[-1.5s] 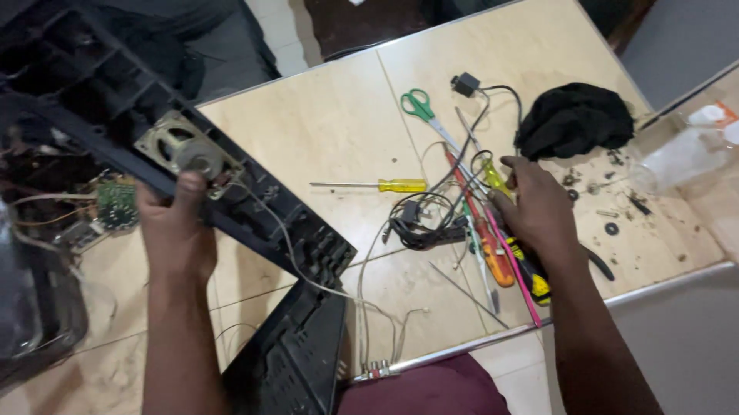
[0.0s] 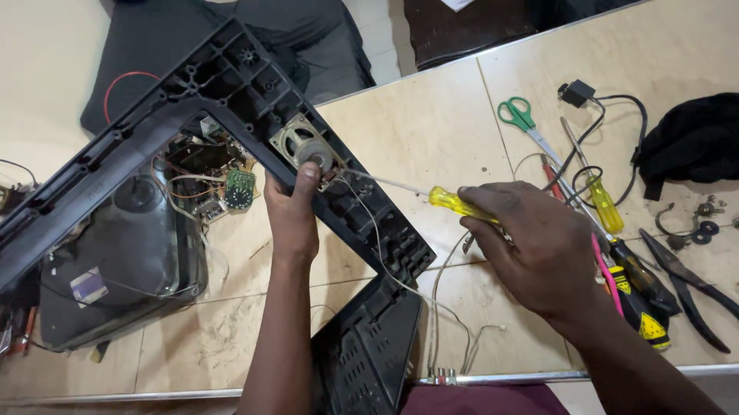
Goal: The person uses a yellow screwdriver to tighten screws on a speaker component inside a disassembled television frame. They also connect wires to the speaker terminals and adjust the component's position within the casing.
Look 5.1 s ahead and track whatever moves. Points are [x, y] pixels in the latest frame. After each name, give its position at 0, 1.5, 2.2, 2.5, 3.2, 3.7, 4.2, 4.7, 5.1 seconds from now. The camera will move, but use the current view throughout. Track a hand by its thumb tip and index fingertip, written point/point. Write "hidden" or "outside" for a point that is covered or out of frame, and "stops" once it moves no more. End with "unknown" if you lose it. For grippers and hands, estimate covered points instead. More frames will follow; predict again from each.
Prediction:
black plastic television frame: [237, 121] [235, 127] [240, 133] [240, 133] [234, 136] [225, 134] [225, 130] [213, 133] [233, 136]
yellow-handled screwdriver: [439, 197] [424, 193] [417, 178] [414, 179] [425, 186] [402, 171] [403, 163] [381, 172] [462, 127]
small metal speaker: [307, 150] [304, 150] [302, 150] [299, 147] [286, 145] [280, 144] [282, 143] [271, 144] [287, 142]
thin grey speaker wire: [380, 254] [378, 247] [374, 239] [372, 236] [360, 230] [358, 235] [360, 229] [351, 231] [370, 231]
left hand: [311, 168]/[305, 151] [312, 168]/[304, 152] [309, 168]/[301, 150] [308, 166]/[302, 150] [297, 163]/[286, 137] [293, 163]/[283, 142] [296, 152]/[278, 138] [288, 150]/[270, 135] [296, 154]/[279, 139]
right hand: [465, 221]/[467, 191] [446, 196]/[475, 199] [440, 188]/[478, 177] [455, 194]/[451, 161] [441, 172]/[421, 204] [427, 186]/[385, 162] [415, 187]/[391, 151] [389, 180]/[370, 172] [465, 138]/[459, 124]

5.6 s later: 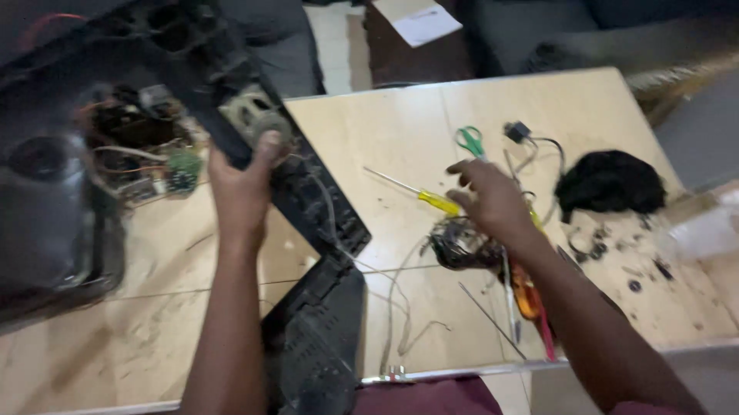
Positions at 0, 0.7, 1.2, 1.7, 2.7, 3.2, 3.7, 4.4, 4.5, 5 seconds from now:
black plastic television frame: [202, 98] [315, 193] [290, 212] [290, 211] [238, 90] [232, 98] stops
small metal speaker: [260, 120] [284, 129] [262, 145] [247, 155] [280, 120] [278, 122] [281, 126] [270, 110] [266, 117] [270, 126]
thin grey speaker wire: [335, 231] [346, 240] [295, 243] [295, 247] [355, 229] [343, 224] stops
left hand: [276, 137]/[251, 125] [285, 141]/[266, 120] [243, 178]/[252, 164] [240, 179]/[251, 165] [268, 130]/[269, 109] [288, 138]/[266, 121] [284, 138]/[264, 118] [282, 147]/[263, 129] [280, 145]/[263, 127] [282, 141]/[264, 133]
right hand: [453, 198]/[453, 171] [660, 299]/[664, 285] [641, 248]/[643, 240] [628, 245]/[634, 240] [275, 114]/[282, 113] [263, 100]/[271, 92] [264, 107]/[270, 95] [250, 95]/[255, 90] [254, 98]/[263, 96] [254, 98]/[266, 92]

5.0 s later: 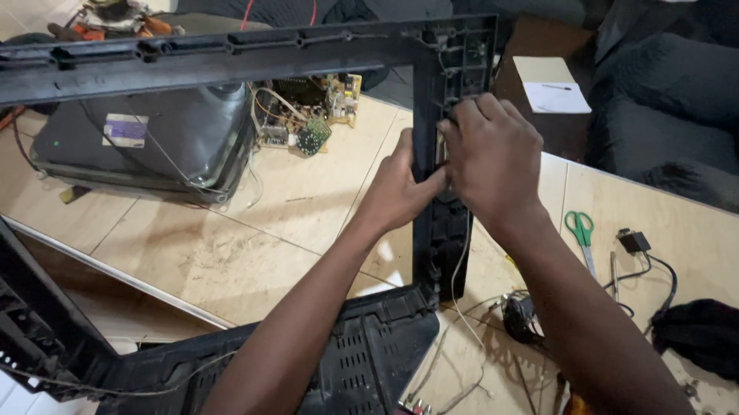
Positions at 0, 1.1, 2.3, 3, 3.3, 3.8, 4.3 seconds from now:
yellow-handled screwdriver: [507, 257] [507, 257] [507, 257] [507, 257] [507, 257] [500, 251] [599, 255]
small metal speaker: [443, 150] [446, 152] [449, 148] [462, 158] [453, 162] [447, 153] [455, 159]
left hand: [448, 168]/[429, 152] [451, 169]/[433, 149] [453, 171]/[432, 149] [458, 175]/[441, 149] [456, 174]/[433, 131] [464, 168]/[425, 134] [462, 175]/[437, 139]
right hand: [447, 123]/[459, 122] [441, 133]/[457, 128] [438, 138]/[457, 123] [609, 209]/[613, 201] [651, 316]/[657, 307] [509, 263]/[517, 251] [597, 275]/[623, 257]

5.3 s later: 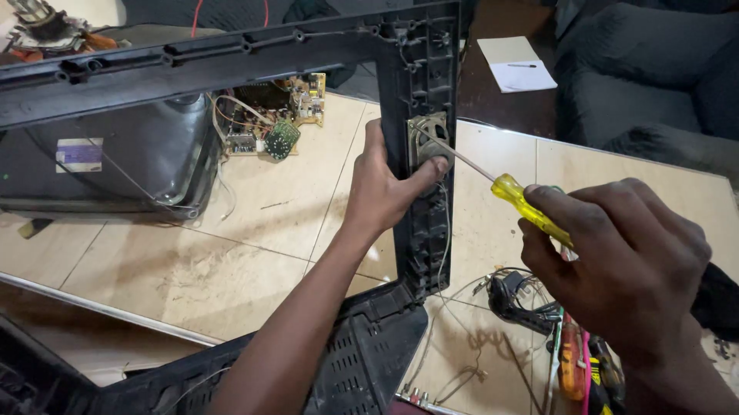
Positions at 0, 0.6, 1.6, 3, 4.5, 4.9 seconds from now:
yellow-handled screwdriver: [505, 188] [506, 193] [500, 179] [488, 174] [495, 157] [484, 169]
right hand: [535, 217]/[545, 197] [542, 221]/[553, 202] [556, 224]/[590, 197] [509, 186]/[590, 190] [549, 174]/[578, 162] [573, 191]/[541, 164]

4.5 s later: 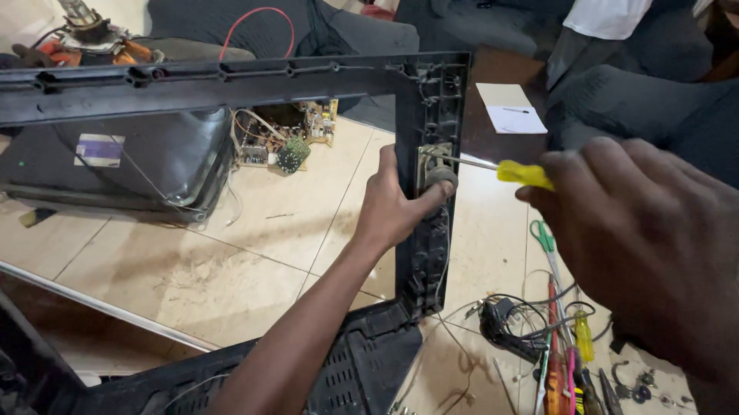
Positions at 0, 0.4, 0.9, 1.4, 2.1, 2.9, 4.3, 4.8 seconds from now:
black plastic television frame: [406, 138] [406, 135] [406, 137] [402, 136] [405, 138] [398, 129] [395, 136] [391, 129]
yellow-handled screwdriver: [508, 171] [502, 178] [504, 178] [500, 186] [498, 192] [510, 191] [490, 177] [569, 180]
small metal speaker: [436, 169] [437, 168] [435, 168] [432, 169] [436, 176] [429, 163] [427, 166] [424, 161]
left hand: [448, 189]/[412, 157] [450, 187]/[412, 155] [445, 185]/[411, 157] [442, 185]/[408, 155] [453, 190]/[414, 153] [446, 178]/[404, 147] [447, 178]/[404, 151] [442, 171]/[402, 137]
right hand: [544, 198]/[569, 188] [565, 213]/[537, 188] [545, 217]/[551, 160] [512, 218]/[548, 178] [546, 215]/[497, 175] [509, 205]/[502, 182] [514, 189]/[487, 158] [570, 191]/[576, 177]

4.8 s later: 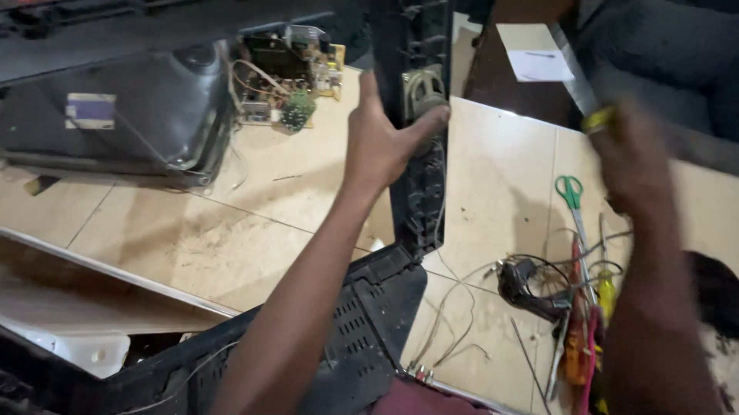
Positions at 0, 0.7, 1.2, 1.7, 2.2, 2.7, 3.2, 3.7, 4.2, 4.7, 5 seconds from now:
black plastic television frame: [387, 67] [396, 74] [398, 89] [395, 88] [398, 80] [398, 71] [410, 80] stops
yellow-handled screwdriver: [593, 118] [490, 172] stops
small metal speaker: [425, 101] [432, 106] [431, 110] [433, 107] [435, 108] [435, 105] [455, 98] stops
thin grey speaker wire: [440, 219] [446, 219] [440, 223] [442, 225] [448, 221] [446, 219] [471, 223] [471, 223] [471, 223] [452, 221] [448, 223]
small silver screw: hidden hidden hidden hidden hidden [532, 186] [506, 174] [491, 169] [484, 163] hidden hidden
left hand: [448, 115]/[402, 81] [441, 119]/[397, 84] [425, 132]/[398, 83] [416, 157]/[397, 103] [419, 166]/[415, 130] [420, 162]/[410, 127] [492, 183]/[502, 162] [482, 178]/[486, 165] [484, 175]/[480, 161] [435, 222]/[438, 221] [430, 228]/[432, 226]
right hand: [594, 133]/[601, 117] [569, 232]/[579, 201] [648, 329]/[664, 306] [467, 213]/[464, 206] [490, 178]/[488, 174] [549, 184]/[537, 184] [527, 177]/[513, 175] [518, 176]/[525, 164] [509, 185]/[526, 174] [452, 221]/[454, 221] [446, 220]/[449, 224]

